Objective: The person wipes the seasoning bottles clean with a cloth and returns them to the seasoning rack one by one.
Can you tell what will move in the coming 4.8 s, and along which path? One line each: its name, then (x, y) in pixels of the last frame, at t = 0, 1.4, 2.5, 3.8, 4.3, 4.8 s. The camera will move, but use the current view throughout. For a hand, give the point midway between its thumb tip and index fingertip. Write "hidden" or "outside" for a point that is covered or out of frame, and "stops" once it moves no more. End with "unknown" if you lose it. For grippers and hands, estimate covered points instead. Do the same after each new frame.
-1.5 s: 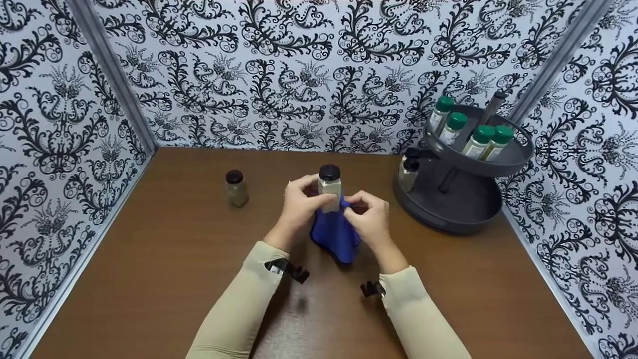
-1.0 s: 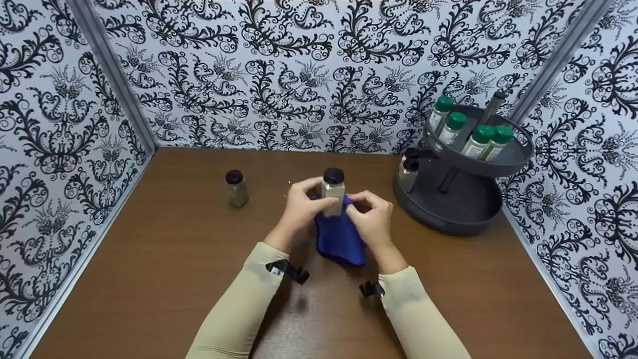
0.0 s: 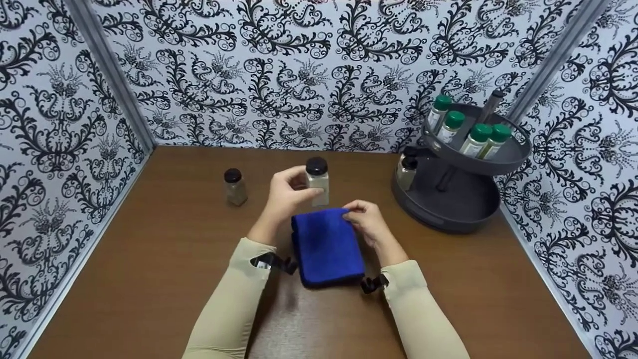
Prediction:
black-capped bottle of pale seasoning: (318, 182) (332, 189) (323, 181) (332, 186) (326, 186) (332, 188)
blue cloth: (328, 246) (344, 233) (338, 227) (345, 220) (352, 214) (357, 208)
left hand: (321, 185) (336, 190) (326, 183) (334, 188) stops
right hand: (345, 216) (357, 200) (355, 201) (360, 194) (364, 194) (369, 191)

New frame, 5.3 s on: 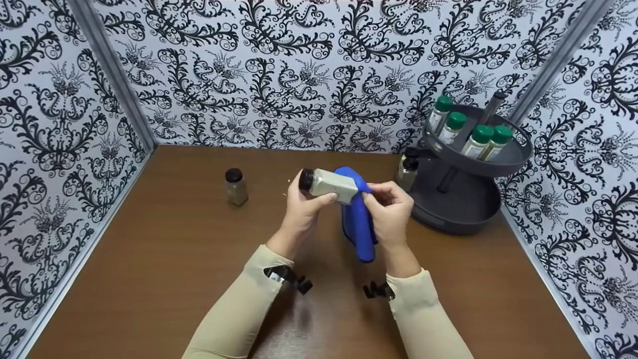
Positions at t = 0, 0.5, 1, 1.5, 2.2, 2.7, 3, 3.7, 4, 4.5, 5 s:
black-capped bottle of pale seasoning: (329, 185) (323, 181) (335, 189) (304, 172) (342, 184) (415, 181) (416, 175) (419, 178) (421, 183) (419, 187) (418, 189)
blue cloth: (358, 216) (337, 230) (346, 221) (341, 224) (342, 234) stops
left hand: (333, 188) (327, 184) (337, 194) (308, 175) (345, 187) (416, 184) (416, 178) (421, 182) (422, 189) (421, 192) (370, 191)
right hand: (367, 193) (358, 198) (366, 193) (357, 199) (421, 199) (427, 209) stops

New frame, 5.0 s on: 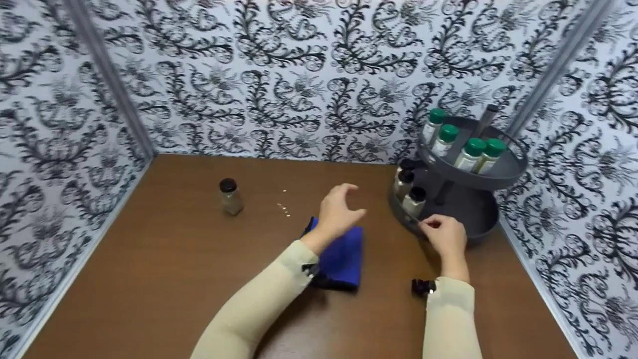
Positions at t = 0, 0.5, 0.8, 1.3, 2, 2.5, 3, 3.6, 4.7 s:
black-capped bottle of greenish-brown seasoning: (230, 197) (230, 197) (230, 197) (230, 197) (227, 194) (257, 188) (313, 207) (320, 216) (322, 221)
blue cloth: (340, 256) (340, 256) (340, 256) (340, 256) (323, 253) (336, 217) (337, 212) (322, 207) (323, 237)
left hand: (362, 202) (276, 192) (247, 186) (223, 185) (234, 197) (265, 192) (320, 213) (322, 222) (322, 226)
right hand: (423, 226) (422, 210) (383, 216) (359, 233) (355, 237) (366, 211) (358, 206) (344, 212) (342, 211)

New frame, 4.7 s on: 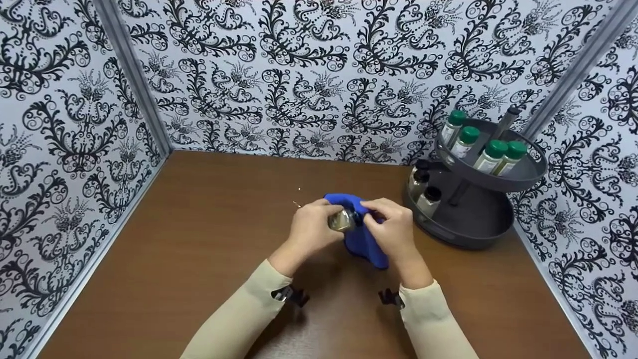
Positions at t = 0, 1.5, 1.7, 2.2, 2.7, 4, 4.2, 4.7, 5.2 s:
black-capped bottle of greenish-brown seasoning: (344, 219) (338, 213) (342, 218) (333, 209) (343, 222) (332, 200) (327, 197) (338, 203) (347, 210)
blue cloth: (362, 234) (356, 230) (357, 237) (349, 235) (358, 243) (339, 232) (333, 239) (347, 241) (357, 229)
left hand: (343, 225) (339, 220) (342, 223) (337, 217) (345, 229) (341, 203) (336, 199) (345, 209) (355, 216)
right hand: (365, 210) (362, 216) (366, 213) (363, 217) (367, 212) (350, 217) (344, 222) (356, 216) (368, 208)

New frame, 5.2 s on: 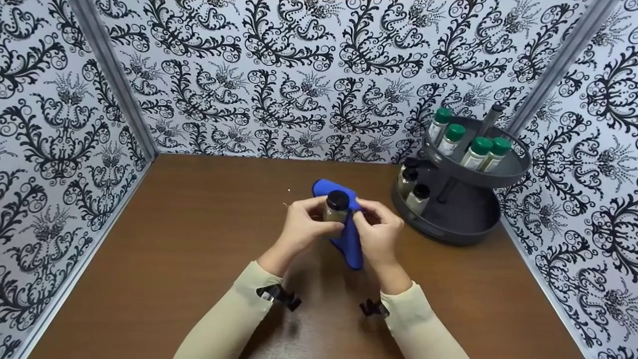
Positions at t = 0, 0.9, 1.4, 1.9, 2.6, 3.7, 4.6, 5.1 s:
black-capped bottle of greenish-brown seasoning: (336, 210) (314, 197) (333, 208) (339, 212) (321, 198) (340, 214) (320, 199) (328, 204)
blue cloth: (347, 228) (322, 243) (345, 240) (349, 228) (324, 245) (352, 232) (324, 247) (338, 248)
left hand: (344, 216) (323, 198) (341, 212) (347, 218) (327, 201) (348, 220) (328, 200) (335, 206)
right hand: (357, 208) (334, 224) (352, 213) (363, 206) (337, 223) (362, 206) (337, 223) (345, 218)

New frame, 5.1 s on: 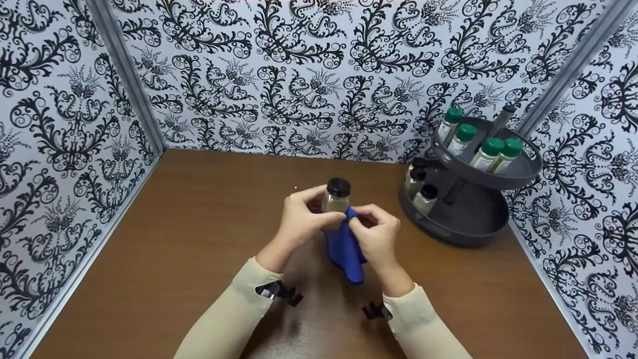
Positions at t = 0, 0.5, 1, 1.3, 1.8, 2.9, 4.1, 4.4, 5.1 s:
black-capped bottle of greenish-brown seasoning: (336, 201) (344, 213) (330, 199) (325, 193) (346, 212) (317, 216) (318, 220) (320, 223) (337, 210)
blue cloth: (345, 246) (357, 224) (333, 238) (328, 247) (359, 229) (364, 236) (361, 242) (364, 232) (358, 208)
left hand: (343, 204) (351, 218) (338, 201) (334, 197) (353, 217) (321, 222) (317, 219) (323, 224) (341, 214)
right hand: (353, 217) (370, 206) (346, 221) (344, 222) (368, 207) (383, 210) (388, 230) (389, 220) (368, 207)

